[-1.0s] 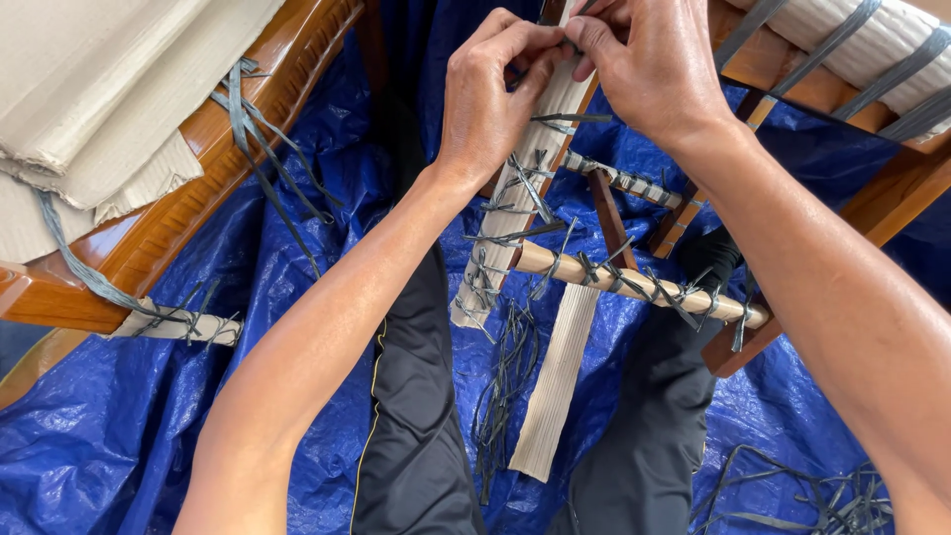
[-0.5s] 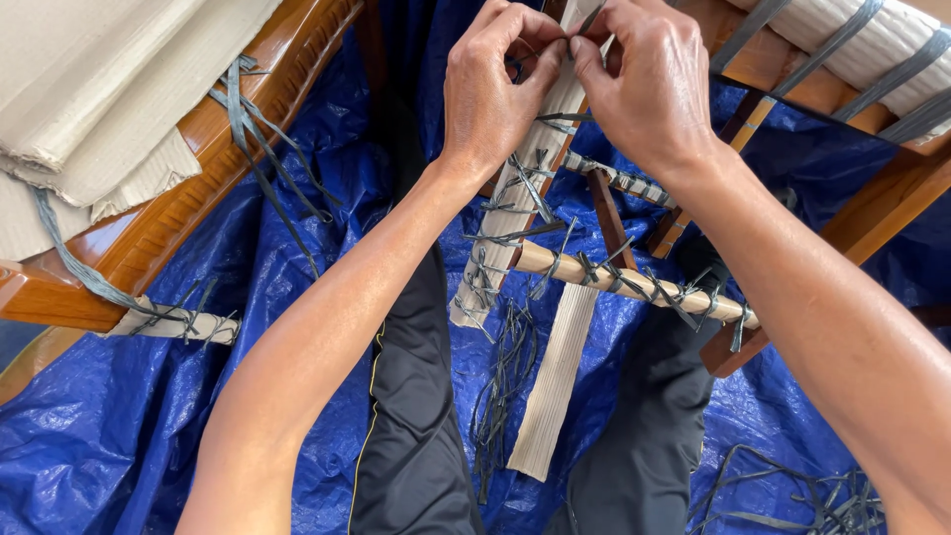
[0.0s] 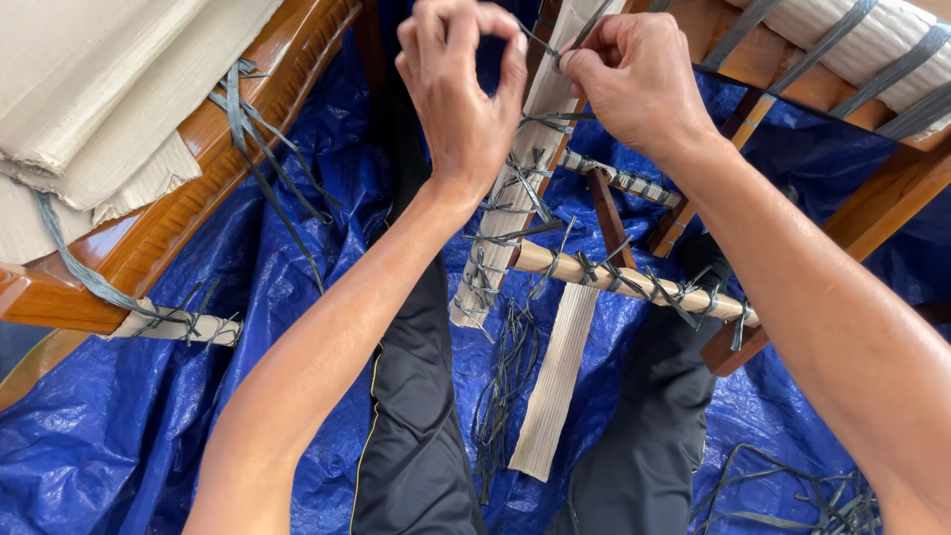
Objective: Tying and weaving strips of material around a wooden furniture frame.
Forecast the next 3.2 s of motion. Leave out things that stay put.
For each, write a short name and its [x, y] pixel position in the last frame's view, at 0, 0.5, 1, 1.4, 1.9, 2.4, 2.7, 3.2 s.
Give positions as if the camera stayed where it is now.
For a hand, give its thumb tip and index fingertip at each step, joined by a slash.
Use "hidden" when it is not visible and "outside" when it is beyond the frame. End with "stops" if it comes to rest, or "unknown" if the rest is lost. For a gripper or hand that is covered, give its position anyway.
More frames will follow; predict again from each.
short grey plastic tie strip: [556, 55] [561, 54] [556, 58] [584, 71] hidden hidden hidden hidden
bundle of long grey plastic strips: [834, 504] [834, 504] [834, 504] [834, 504] [834, 504] [834, 504] outside [812, 507]
left hand: [531, 44]/[512, 28] [558, 69]/[548, 61] [555, 79]/[542, 77] [436, 193]/[419, 171] [360, 459]/[354, 445] [657, 508]/[650, 487] [663, 510]/[664, 490] [670, 525]/[675, 500]
right hand: [571, 53]/[573, 65] [568, 41]/[577, 80] [580, 27]/[590, 29] [708, 243]/[699, 238] outside/[673, 532] outside outside outside

